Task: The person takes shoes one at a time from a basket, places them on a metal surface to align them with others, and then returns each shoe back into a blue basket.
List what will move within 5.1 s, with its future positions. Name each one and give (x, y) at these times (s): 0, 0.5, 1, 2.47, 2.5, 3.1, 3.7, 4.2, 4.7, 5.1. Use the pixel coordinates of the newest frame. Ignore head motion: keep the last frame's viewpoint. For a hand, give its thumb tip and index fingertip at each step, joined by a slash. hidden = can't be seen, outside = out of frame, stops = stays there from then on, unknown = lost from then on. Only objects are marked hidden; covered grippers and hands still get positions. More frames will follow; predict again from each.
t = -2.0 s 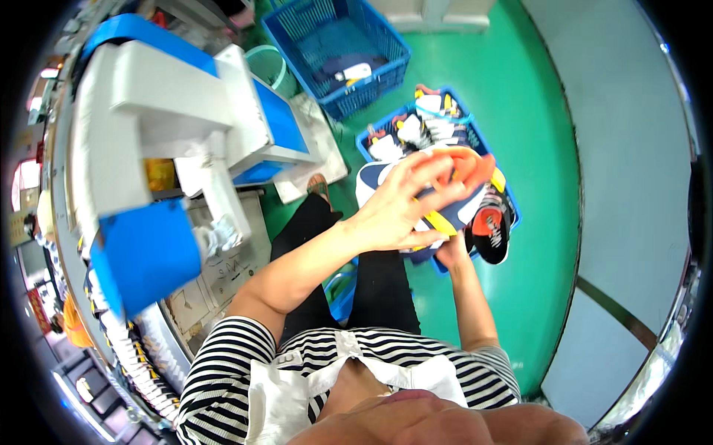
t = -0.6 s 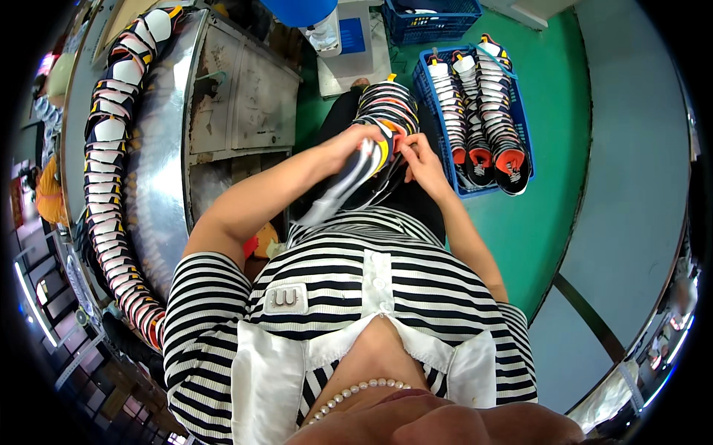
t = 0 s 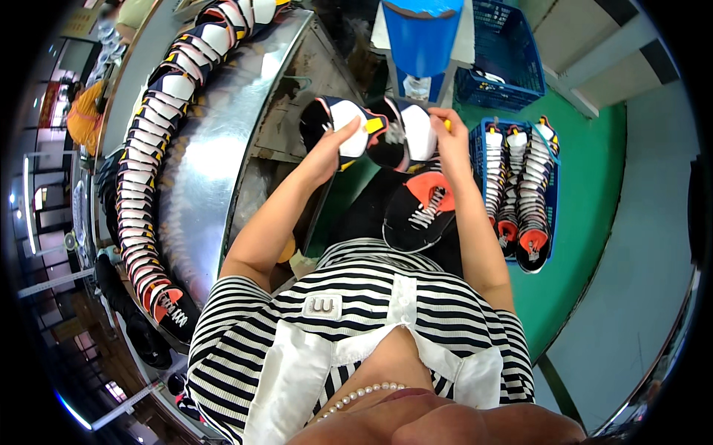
stack of nested shoe uppers: (421, 209) (421, 209) (421, 209) (423, 190) (420, 193) (435, 188) (432, 196) stops
black and white shoe upper: (338, 128) (365, 83) (398, 93) (321, 133) (299, 142) (187, 326) (177, 311) stops
black and white shoe upper: (403, 133) (400, 139) (415, 142) hidden hidden hidden hidden hidden hidden hidden
black and white shoe upper: hidden hidden hidden hidden hidden hidden (375, 168) (367, 135) (363, 90) (379, 82)
left hand: (358, 117)/(370, 123) (396, 93)/(401, 94) (398, 73)/(406, 76) (320, 119)/(329, 118) (303, 132)/(312, 128) (166, 298)/(174, 306) (344, 179)/(363, 168) (361, 110)/(382, 119) (392, 95)/(395, 102) (396, 78)/(399, 81)
right hand: (432, 117)/(428, 111) (417, 99)/(417, 100) (436, 81)/(435, 88) (437, 174)/(438, 154) (438, 174)/(434, 154) (452, 177)/(452, 158) (419, 137)/(451, 110) (400, 113)/(400, 111) (408, 99)/(412, 99) (422, 86)/(425, 93)

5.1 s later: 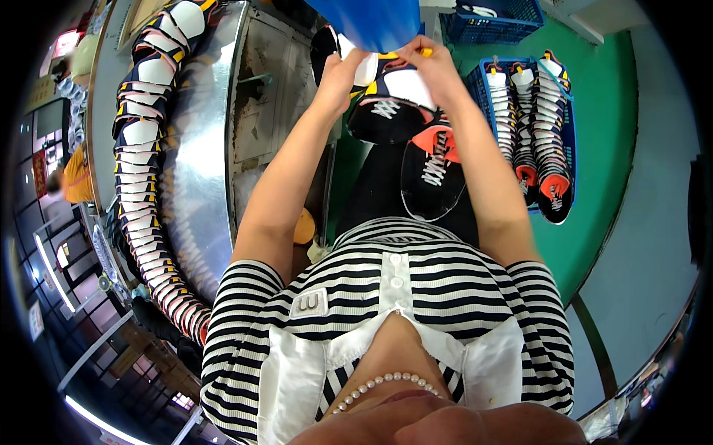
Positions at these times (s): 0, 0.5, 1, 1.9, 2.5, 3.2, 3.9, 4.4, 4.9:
stack of nested shoe uppers: (435, 167) (435, 167) (435, 167) (430, 162) (435, 208) (435, 208) (440, 147) (449, 146) (362, 142)
black and white shoe upper: (343, 58) (329, 143) (318, 62) (162, 153) (171, 116) stops
black and white shoe upper: (392, 102) (395, 106) (362, 56) (166, 115) (178, 72) (178, 72) hidden hidden hidden
black and white shoe upper: hidden hidden hidden hidden (412, 151) (337, 61) (267, 152) (171, 110) (167, 129)
left hand: (363, 48)/(370, 48) (357, 125)/(362, 121) (371, 62)/(364, 48) (180, 112)/(166, 113) (373, 159)/(392, 154) (369, 64)/(373, 58) (260, 143)/(263, 120) (186, 56)/(200, 61) (428, 97)/(441, 95)
right hand: (397, 48)/(403, 57) (425, 70)/(425, 65) (400, 52)/(403, 56) (454, 140)/(452, 123) (463, 103)/(455, 99) (396, 56)/(399, 56) (448, 122)/(442, 87) (472, 102)/(484, 73) (430, 109)/(483, 55)

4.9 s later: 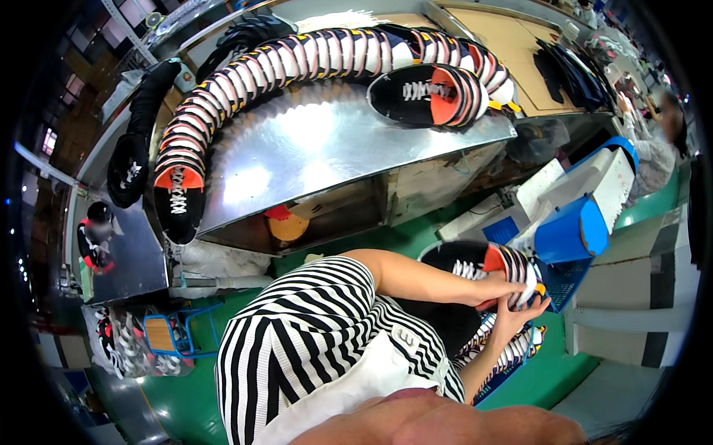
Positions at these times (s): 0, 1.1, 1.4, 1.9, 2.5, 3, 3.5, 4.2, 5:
stack of nested shoe uppers: (490, 270) (507, 282) (508, 277) (509, 295) (502, 235) (510, 221) (512, 224) (463, 237) (511, 229)
left hand: (522, 287)/(517, 292) (514, 248)/(510, 250) (516, 235)/(515, 236) (488, 261)/(487, 254) (511, 255)/(508, 247) (517, 242)/(516, 234) (515, 241)/(518, 229) (477, 250)/(473, 236) (513, 232)/(510, 228)
right hand: (506, 291)/(547, 297) (518, 258)/(518, 258) (521, 253)/(518, 257) (547, 300)/(534, 298) (507, 261)/(515, 263) (511, 256)/(520, 261) (522, 257)/(518, 258) (532, 283)/(521, 282) (525, 252)/(521, 254)

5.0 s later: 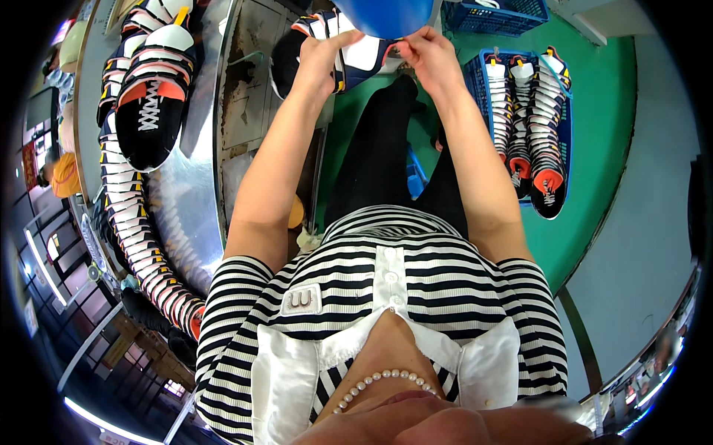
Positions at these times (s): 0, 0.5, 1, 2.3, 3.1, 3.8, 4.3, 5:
stack of nested shoe uppers: (334, 53) (271, 141) (161, 136) hidden hidden hidden hidden hidden
stack of nested shoe uppers: (547, 165) (547, 165) (547, 165) (550, 158) (548, 180) (528, 170) (521, 172) (546, 187)
left hand: (359, 36)/(357, 32) (240, 136)/(261, 103) (172, 99)/(169, 102) (542, 120)/(537, 116) (532, 154)/(523, 158) (535, 142)/(538, 127) (529, 145)/(532, 131) (551, 157)/(565, 146)
right hand: (408, 28)/(408, 35) (431, 68)/(428, 67) (499, 149)/(496, 147) (549, 182)/(556, 169) (553, 199)/(558, 190) (522, 191)/(539, 177) (515, 189)/(532, 174) (535, 220)/(552, 204)

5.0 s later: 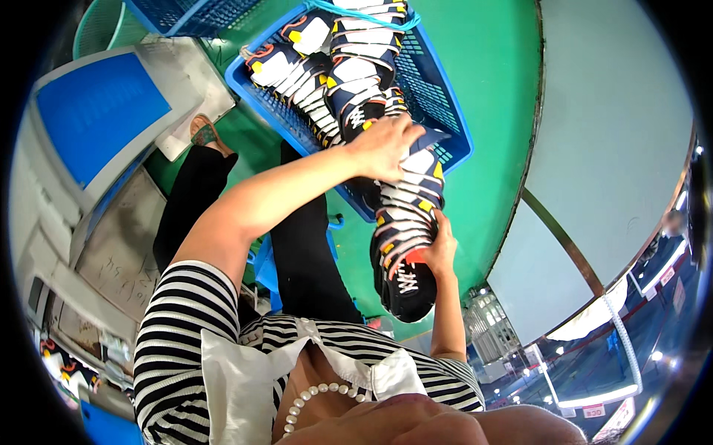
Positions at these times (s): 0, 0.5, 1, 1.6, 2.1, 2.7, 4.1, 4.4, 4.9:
stack of nested shoe uppers: (409, 217) (356, 402) outside (258, 273) (230, 311) (248, 370) stops
small stack of shoe uppers: hidden hidden hidden hidden (226, 362) (197, 371) (116, 341) (122, 330) (177, 352)
black and white shoe upper: hidden hidden hidden hidden hidden hidden (170, 335) (170, 327) (176, 320)
left hand: (401, 165)/(420, 131) outside unknown
right hand: (420, 239)/(436, 210) (407, 319)/(437, 306) outside (255, 293)/(241, 257) (263, 322)/(258, 302) (188, 368)/(180, 348) (128, 331)/(129, 313) (116, 314)/(121, 300) (147, 317)/(151, 306)

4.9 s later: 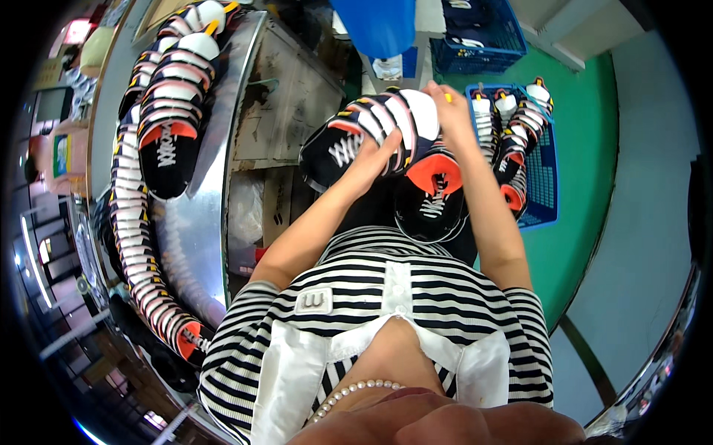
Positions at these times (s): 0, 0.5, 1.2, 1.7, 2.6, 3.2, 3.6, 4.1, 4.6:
small stack of shoe uppers: (368, 139) (302, 116) (331, 82) (296, 117) (314, 91) (274, 125) (166, 206) (159, 189) (163, 190)
black and white shoe upper: (417, 117) (394, 135) (387, 125) (405, 118) (397, 113) (406, 119) (373, 121) (364, 124) (332, 117)
left hand: (395, 134)/(396, 122) (331, 100)/(340, 96) (368, 74)/(371, 66) (320, 90)/(321, 82) (367, 83)/(357, 74) (299, 91)/(299, 84) (181, 149)/(165, 160) (185, 138)/(160, 148) (354, 106)/(359, 102)
right hand: (429, 86)/(422, 92) (421, 88)/(422, 87) (398, 73)/(395, 73) (444, 61)/(435, 69) (395, 70)/(396, 72) (428, 56)/(424, 63) (399, 85)/(399, 80) (395, 86)/(389, 84) (376, 97)/(374, 95)

